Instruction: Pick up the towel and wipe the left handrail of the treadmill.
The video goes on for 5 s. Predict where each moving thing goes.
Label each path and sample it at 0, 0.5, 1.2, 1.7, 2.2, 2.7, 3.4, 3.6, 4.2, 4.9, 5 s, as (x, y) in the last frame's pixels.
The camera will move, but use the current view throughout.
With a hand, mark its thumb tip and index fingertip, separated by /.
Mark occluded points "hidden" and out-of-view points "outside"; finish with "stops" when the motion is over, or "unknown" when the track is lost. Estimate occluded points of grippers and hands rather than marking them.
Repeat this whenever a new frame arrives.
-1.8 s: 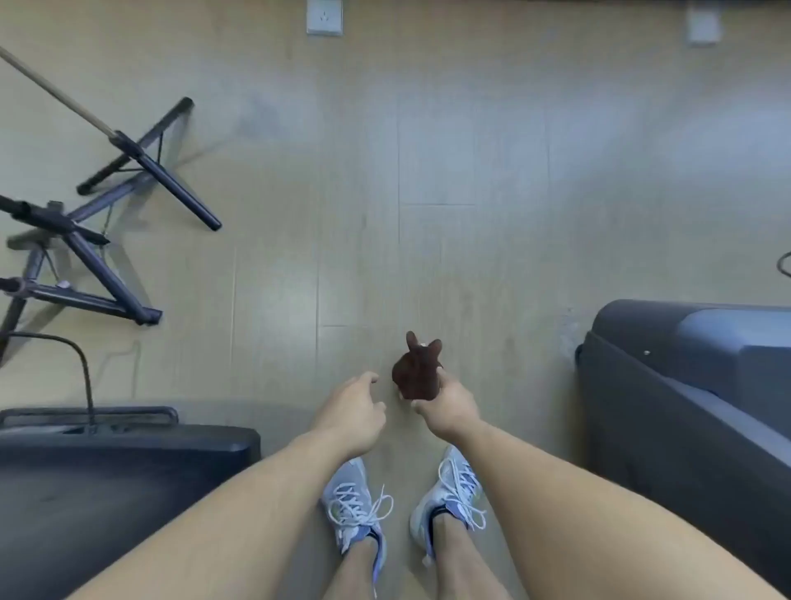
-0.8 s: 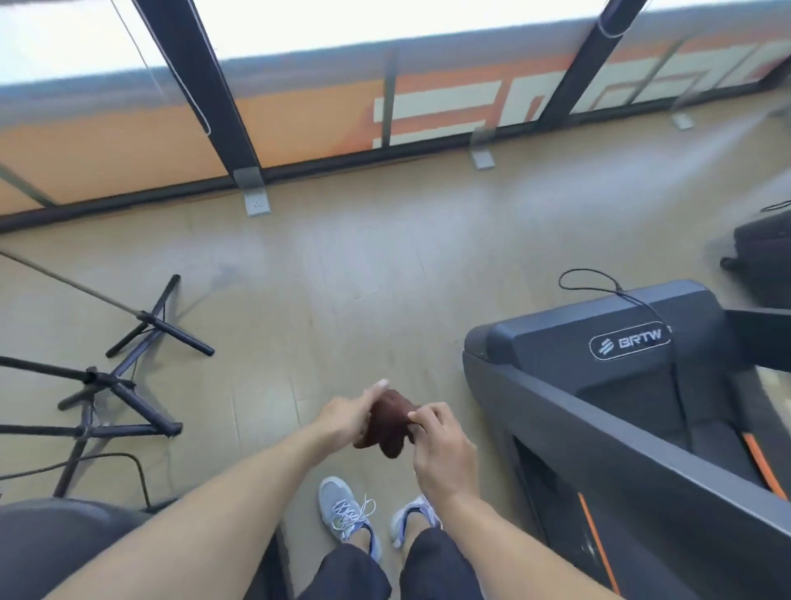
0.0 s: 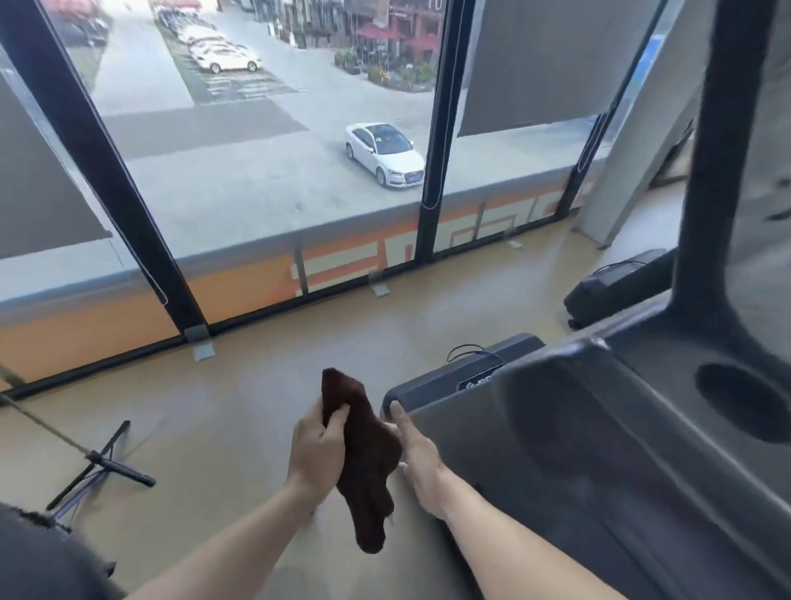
brown towel: (365, 455) (536, 465) (736, 469) (667, 391) (769, 532) outside hidden hidden hidden hidden hidden
left hand: (342, 407)/(355, 405) (491, 383)/(514, 366) (600, 345)/(596, 324) (576, 337)/(578, 337) (656, 406)/(655, 403) outside outside outside outside outside outside
right hand: (394, 397)/(379, 420) (571, 465)/(624, 463) (666, 420)/(653, 359) (616, 339)/(589, 312) (743, 537)/(674, 445) outside unknown

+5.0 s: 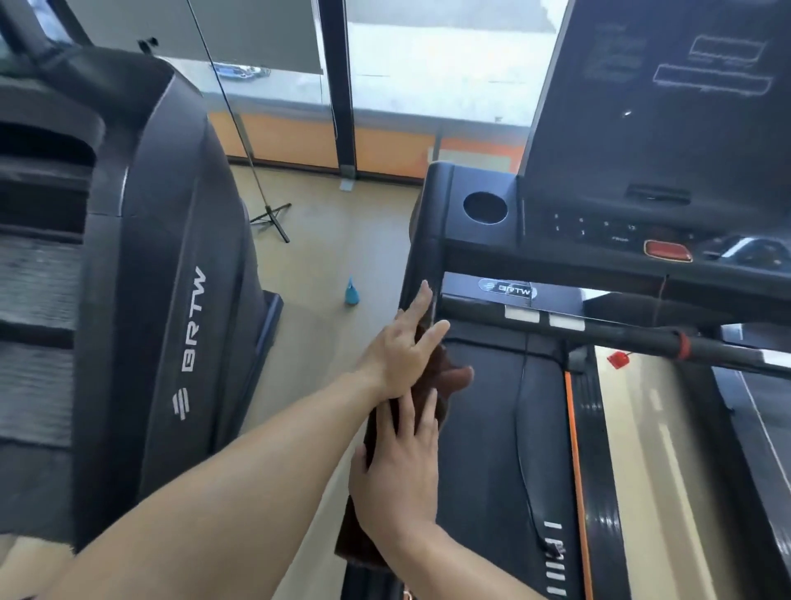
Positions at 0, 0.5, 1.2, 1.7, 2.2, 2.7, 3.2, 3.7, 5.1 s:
brown towel: (395, 448) (424, 289) (429, 263) (380, 496) (405, 412) (420, 322) (407, 415) outside (422, 320)
left hand: (443, 321)/(426, 282) (370, 273)/(371, 267) (313, 384)/(308, 376) (331, 422)/(317, 410) (384, 395)/(379, 383) (404, 294)/(392, 287) (391, 395)/(374, 372) outside (404, 298)/(400, 283)
right hand: (366, 440)/(385, 377) (396, 289)/(407, 248) (397, 279)/(394, 260) (398, 555)/(368, 538) (401, 409)/(433, 399) (421, 310)/(441, 315) (396, 415)/(431, 391) outside (418, 312)/(428, 315)

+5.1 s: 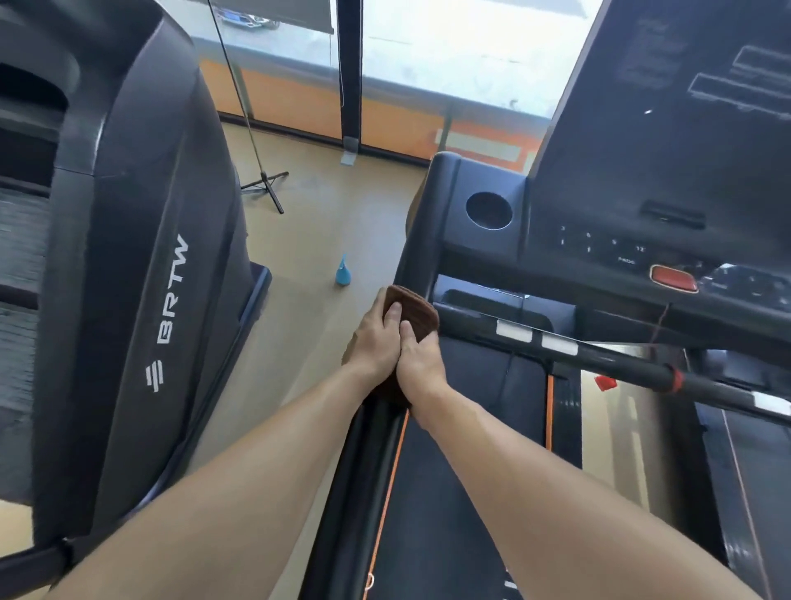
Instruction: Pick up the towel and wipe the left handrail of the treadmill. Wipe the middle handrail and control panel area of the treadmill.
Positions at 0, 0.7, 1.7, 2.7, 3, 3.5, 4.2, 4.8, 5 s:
brown towel: (408, 328) (505, 342) (450, 320) (459, 338) (471, 345) (453, 328) (555, 353) (451, 322) (490, 333)
left hand: (391, 303)/(388, 285) (486, 346)/(484, 327) (412, 261)/(386, 272) (413, 261)/(394, 284) (413, 260)/(393, 285) (415, 260)/(392, 281) (413, 261)/(389, 277) (418, 262)/(384, 243) (440, 268)/(414, 233)
right hand: (404, 320)/(415, 321) (520, 347)/(521, 316) (464, 335)/(459, 310) (444, 333)/(453, 322) (449, 339)/(448, 329) (452, 336)/(463, 313) (547, 363)/(554, 338) (468, 335)/(461, 304) (509, 345)/(503, 319)

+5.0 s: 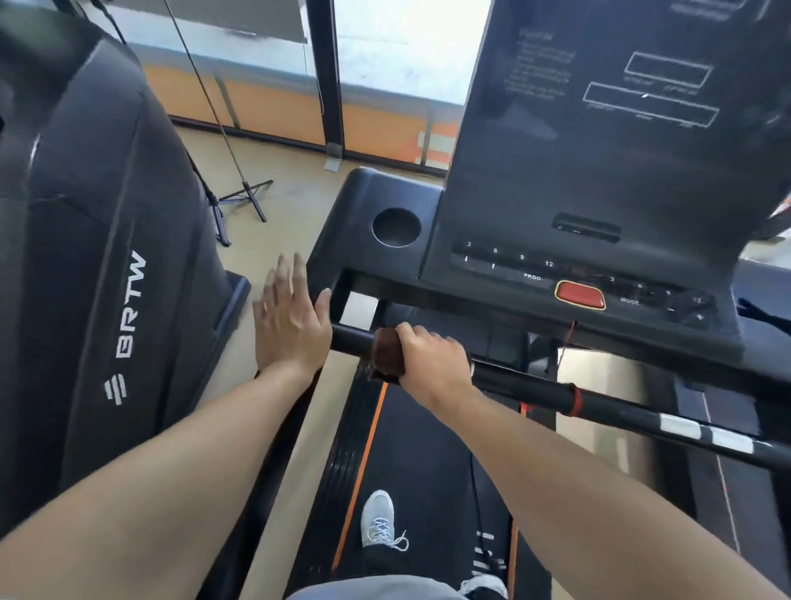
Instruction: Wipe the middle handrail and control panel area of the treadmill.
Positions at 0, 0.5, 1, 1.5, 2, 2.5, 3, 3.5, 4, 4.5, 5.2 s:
brown towel: (391, 354) (499, 382) (371, 347) (408, 204) (387, 256) (406, 252) (381, 248) (537, 308) (585, 410) (642, 440) (643, 409)
left hand: (325, 291)/(298, 256) (341, 300)/(312, 270) (316, 277)/(290, 285) (314, 274)/(291, 283) (315, 275)/(293, 284) (315, 276)/(295, 288) (315, 276)/(294, 287) (321, 282)/(294, 286) (489, 360)/(481, 347) (586, 398)/(577, 372) (576, 418)/(568, 383)
right hand: (410, 366)/(404, 339) (503, 401)/(507, 366) (363, 359)/(361, 325) (389, 238)/(400, 182) (358, 292)/(353, 219) (426, 299)/(388, 263) (375, 277)/(354, 246) (567, 268)/(539, 269) (576, 450)/(561, 401) (663, 468)/(652, 426) (615, 463)/(618, 391)

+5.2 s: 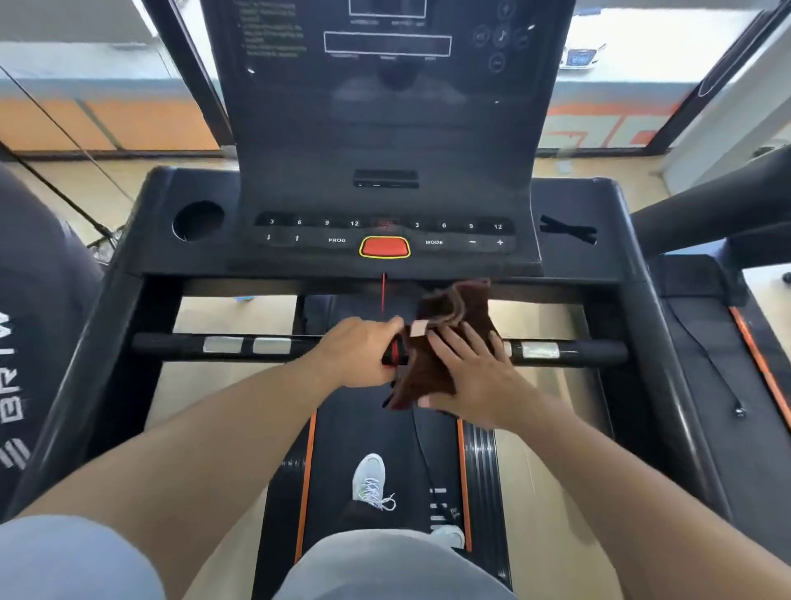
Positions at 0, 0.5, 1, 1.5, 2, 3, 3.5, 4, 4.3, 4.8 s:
brown towel: (445, 344) (439, 365) (515, 358) (488, 353) (463, 350) (649, 357) (743, 226) (571, 233) (552, 228) (562, 239)
left hand: (401, 368)/(393, 336) (407, 364)/(393, 346) (415, 386)/(404, 350) (400, 374)/(401, 347) (409, 379)/(398, 339) (688, 308)/(642, 319) (728, 181)/(683, 165) (598, 149)/(606, 142) (588, 133)/(594, 131) (621, 131)/(622, 135)
right hand: (419, 401)/(429, 332) (426, 380)/(418, 370) (516, 367)/(517, 338) (465, 364)/(473, 336) (475, 365)/(464, 334) (647, 403)/(640, 318) (675, 314)/(713, 234) (557, 209)/(573, 183) (561, 175)/(566, 176) (551, 249)/(548, 224)

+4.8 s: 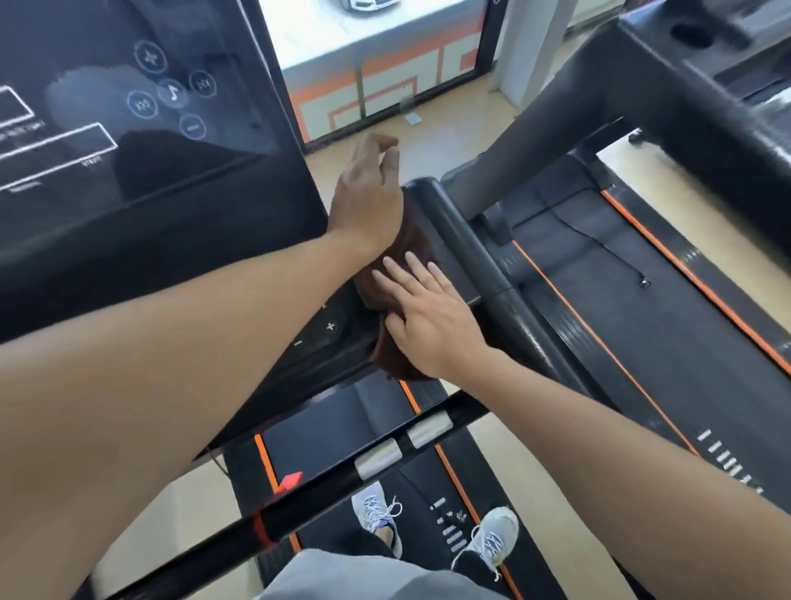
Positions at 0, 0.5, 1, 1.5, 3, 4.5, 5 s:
brown towel: (398, 285) (393, 268) (444, 257) (537, 389) (636, 537) (566, 430) (413, 351)
left hand: (389, 150)/(397, 148) (370, 164)/(378, 163) (395, 272)/(402, 217) (442, 248)/(427, 213) (574, 546)/(567, 518) (529, 503)/(535, 489) (286, 435)/(283, 356)
right hand: (389, 308)/(377, 269) (369, 213)/(374, 183) (457, 204)/(468, 215) (531, 369)/(574, 362) (629, 573)/(681, 470) (586, 446)/(569, 411) (394, 325)/(408, 336)

